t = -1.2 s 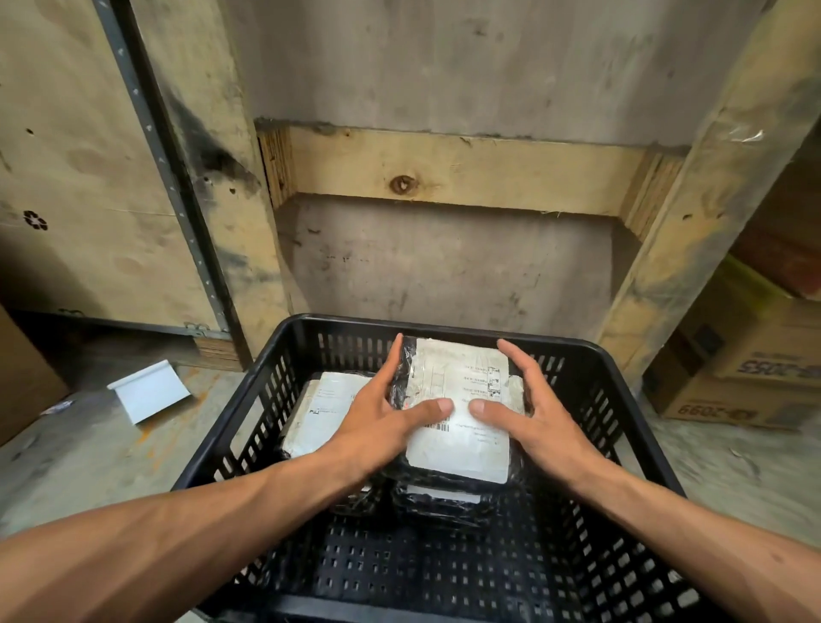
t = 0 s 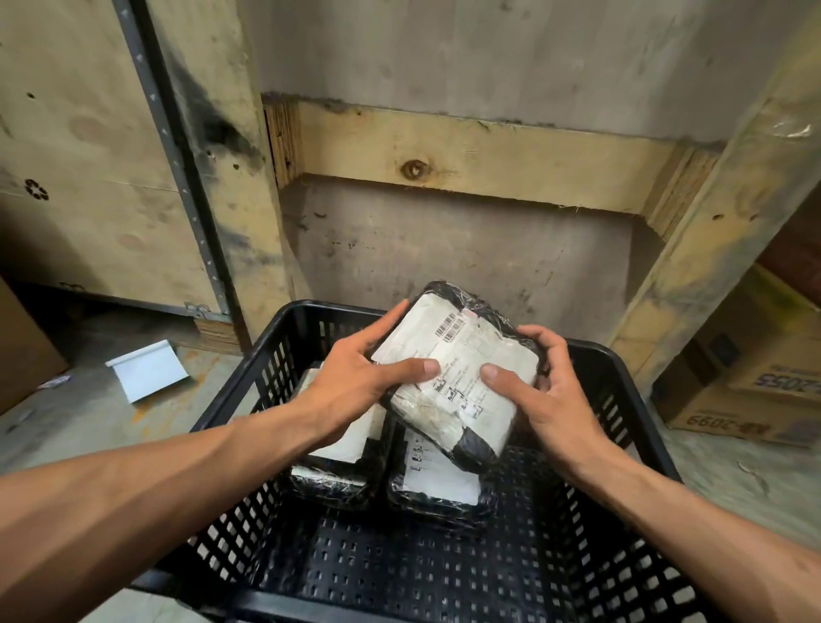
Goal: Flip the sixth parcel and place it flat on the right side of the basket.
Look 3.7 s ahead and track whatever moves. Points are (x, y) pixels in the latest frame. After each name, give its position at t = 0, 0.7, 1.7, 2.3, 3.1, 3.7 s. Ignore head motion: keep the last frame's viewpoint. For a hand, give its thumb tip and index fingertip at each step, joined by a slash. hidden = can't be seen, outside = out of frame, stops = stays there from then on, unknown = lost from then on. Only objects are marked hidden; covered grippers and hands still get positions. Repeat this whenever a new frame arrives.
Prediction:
black-wrapped parcel with white label: (454, 372) (459, 386) (464, 447) (452, 440) (445, 433) (445, 433)
left hand: (438, 377)/(419, 307) (462, 405)/(400, 313) (460, 460)/(439, 387) (442, 429)/(433, 389) (368, 495)/(388, 384) (354, 501)/(380, 388)
right hand: (484, 376)/(512, 324) (485, 416)/(504, 343) (479, 461)/(494, 394) (466, 440)/(483, 390) (417, 484)/(425, 396) (420, 499)/(427, 394)

